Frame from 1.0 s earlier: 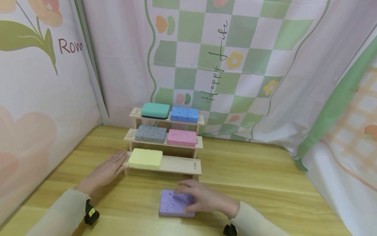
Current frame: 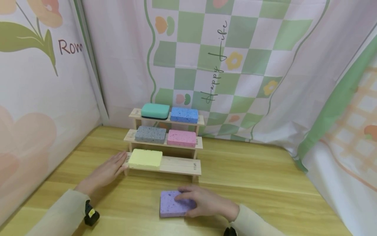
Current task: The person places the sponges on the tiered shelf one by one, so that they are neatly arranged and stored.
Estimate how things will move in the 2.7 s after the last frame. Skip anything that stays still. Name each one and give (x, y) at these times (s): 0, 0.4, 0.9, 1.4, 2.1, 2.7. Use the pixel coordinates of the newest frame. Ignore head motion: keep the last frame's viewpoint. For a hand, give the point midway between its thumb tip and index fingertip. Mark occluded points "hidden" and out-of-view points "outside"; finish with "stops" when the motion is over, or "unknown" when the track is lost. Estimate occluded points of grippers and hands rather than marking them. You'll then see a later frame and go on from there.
purple sponge: (178, 204) (179, 196) (181, 182) (181, 171) (181, 162) (178, 162)
right hand: (188, 207) (190, 199) (192, 185) (192, 176) (192, 166) (189, 166)

